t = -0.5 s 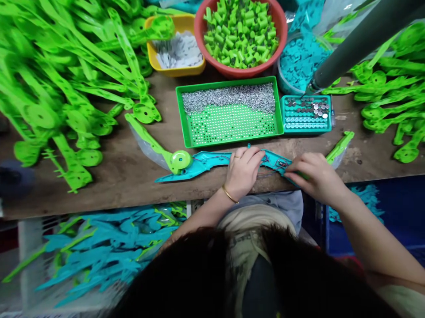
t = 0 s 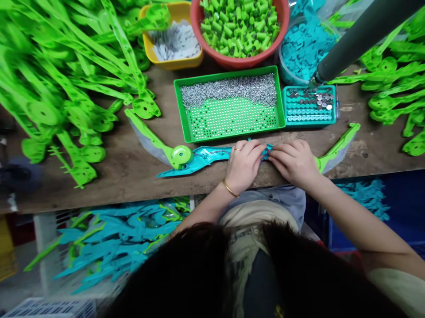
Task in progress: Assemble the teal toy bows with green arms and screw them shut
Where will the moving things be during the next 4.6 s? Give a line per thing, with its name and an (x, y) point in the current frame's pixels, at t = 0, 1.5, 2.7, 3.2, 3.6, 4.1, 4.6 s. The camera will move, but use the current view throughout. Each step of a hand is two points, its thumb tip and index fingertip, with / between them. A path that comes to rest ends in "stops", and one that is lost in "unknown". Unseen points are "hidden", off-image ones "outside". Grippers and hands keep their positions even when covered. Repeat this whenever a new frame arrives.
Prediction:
right hand: (270, 159)/(268, 155) (272, 157)/(272, 155) (276, 154)/(276, 155) (274, 150)/(275, 153) (275, 150)/(280, 153) (289, 155)/(289, 156) (276, 151)/(276, 150)

